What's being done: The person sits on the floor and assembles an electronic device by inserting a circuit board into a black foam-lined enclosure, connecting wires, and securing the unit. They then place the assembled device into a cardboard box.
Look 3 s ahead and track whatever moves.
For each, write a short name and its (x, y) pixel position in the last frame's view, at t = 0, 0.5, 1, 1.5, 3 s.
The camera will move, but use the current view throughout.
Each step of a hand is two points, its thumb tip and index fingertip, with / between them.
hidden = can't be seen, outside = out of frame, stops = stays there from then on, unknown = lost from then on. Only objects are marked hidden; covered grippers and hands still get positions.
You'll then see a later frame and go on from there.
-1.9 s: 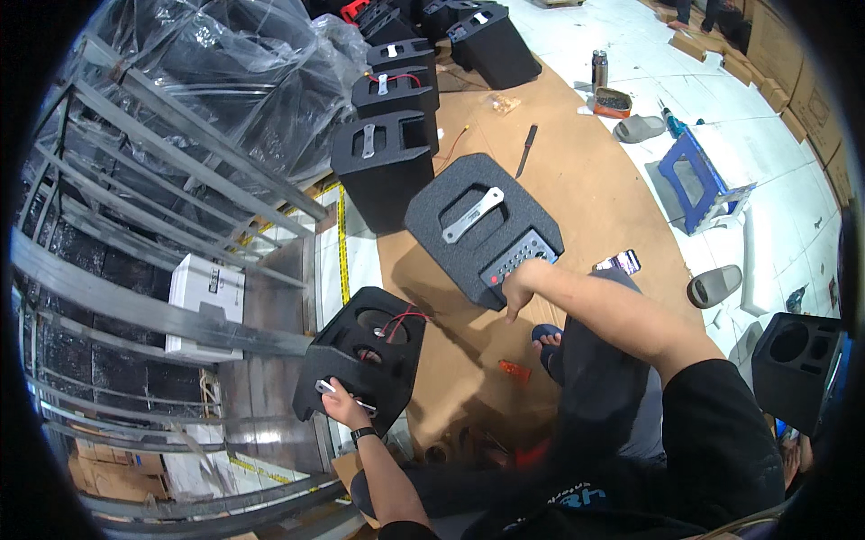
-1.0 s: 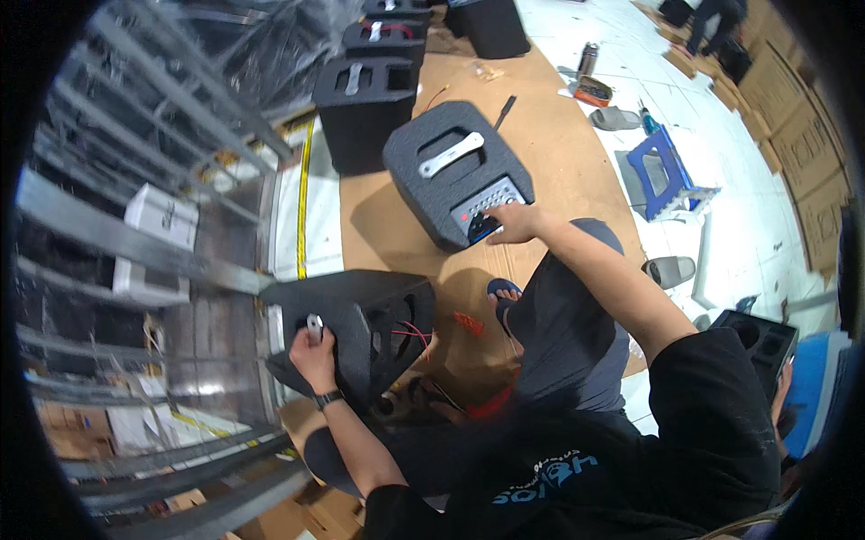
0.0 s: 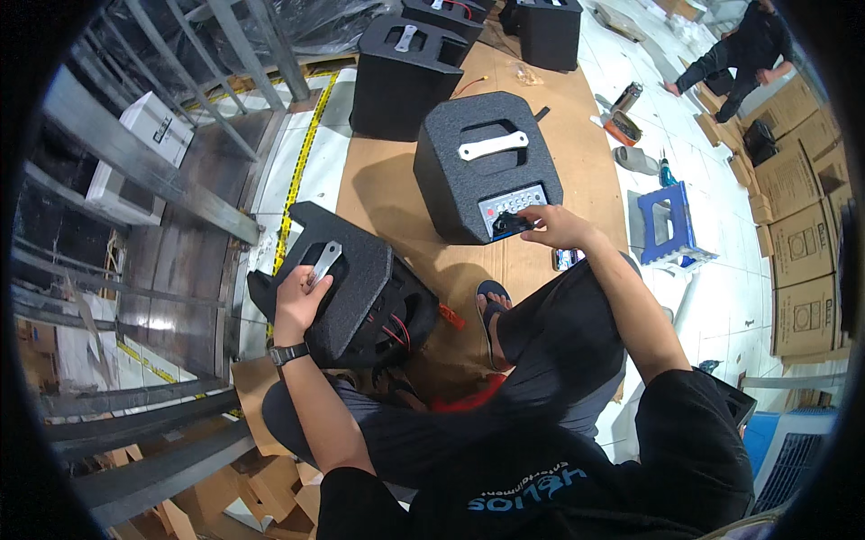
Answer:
black speaker enclosure with red wires: (349, 289) (336, 288) (346, 284) (332, 285) (289, 267)
left hand: (330, 279)/(316, 273) (294, 299)/(273, 284) (328, 287)/(289, 258) (282, 260)/(263, 243) (348, 326)/(317, 325)
right hand: (524, 237)/(522, 213) (509, 228)/(504, 217) (459, 335)/(456, 322) (459, 350)/(450, 330) (335, 215)/(339, 192)

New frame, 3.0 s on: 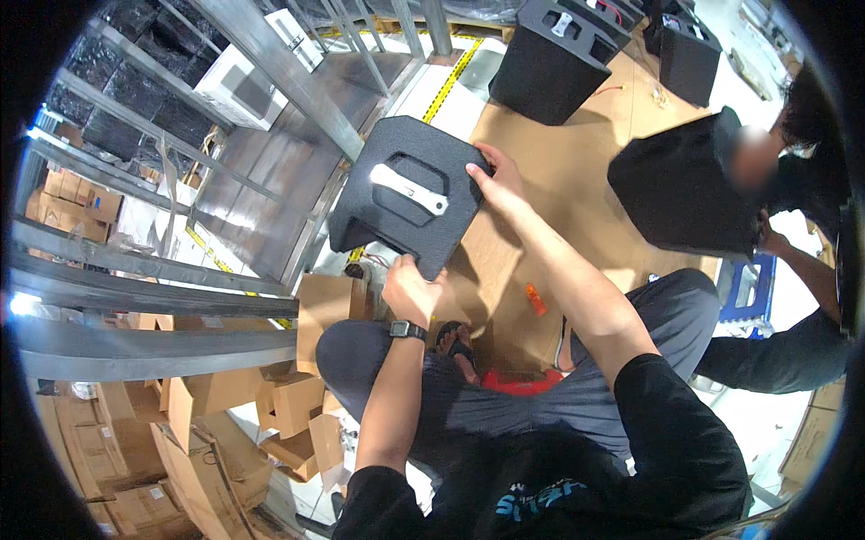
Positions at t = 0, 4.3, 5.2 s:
black speaker enclosure with red wires: (406, 196) hidden (451, 218)
left hand: (444, 272)/(413, 260) outside outside

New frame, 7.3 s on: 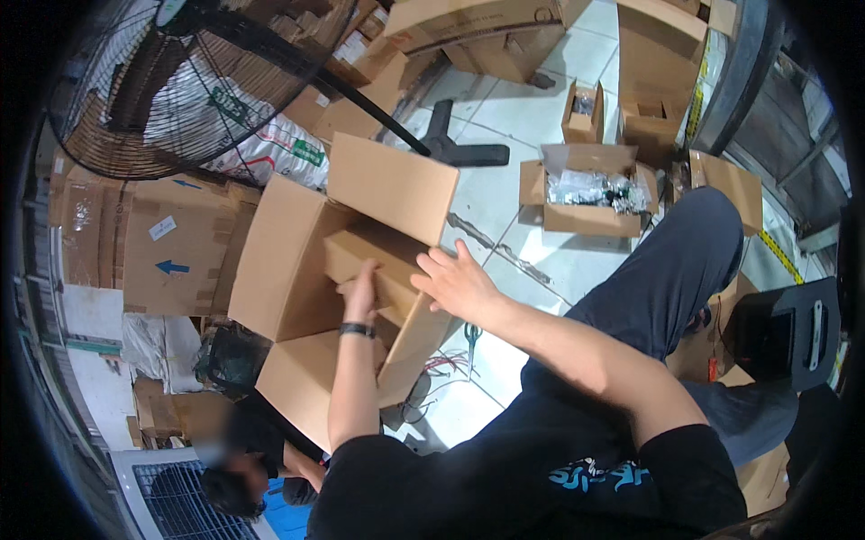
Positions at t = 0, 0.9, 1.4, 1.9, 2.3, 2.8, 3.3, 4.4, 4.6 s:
small brown cardboard box: (376, 267) (675, 329) (794, 403) (791, 413) (758, 388) (745, 408) (747, 382) (726, 427) (730, 451)
large open cardboard carton: (345, 283) (406, 263) stops
plastic-wrapped electronic module: hidden hidden hidden (805, 442) (786, 399) hidden hidden (716, 314) (697, 327)
left hand: (372, 260)/(356, 268) (665, 354)/(682, 256) (770, 377)/(772, 385) (801, 306)/(798, 316) (756, 403)/(779, 390) (734, 400)/(761, 386) (736, 417)/(748, 407) (705, 337)/(701, 334) (694, 317)/(692, 313)
right hand: (435, 305)/(424, 280) (732, 364)/(714, 333) unknown

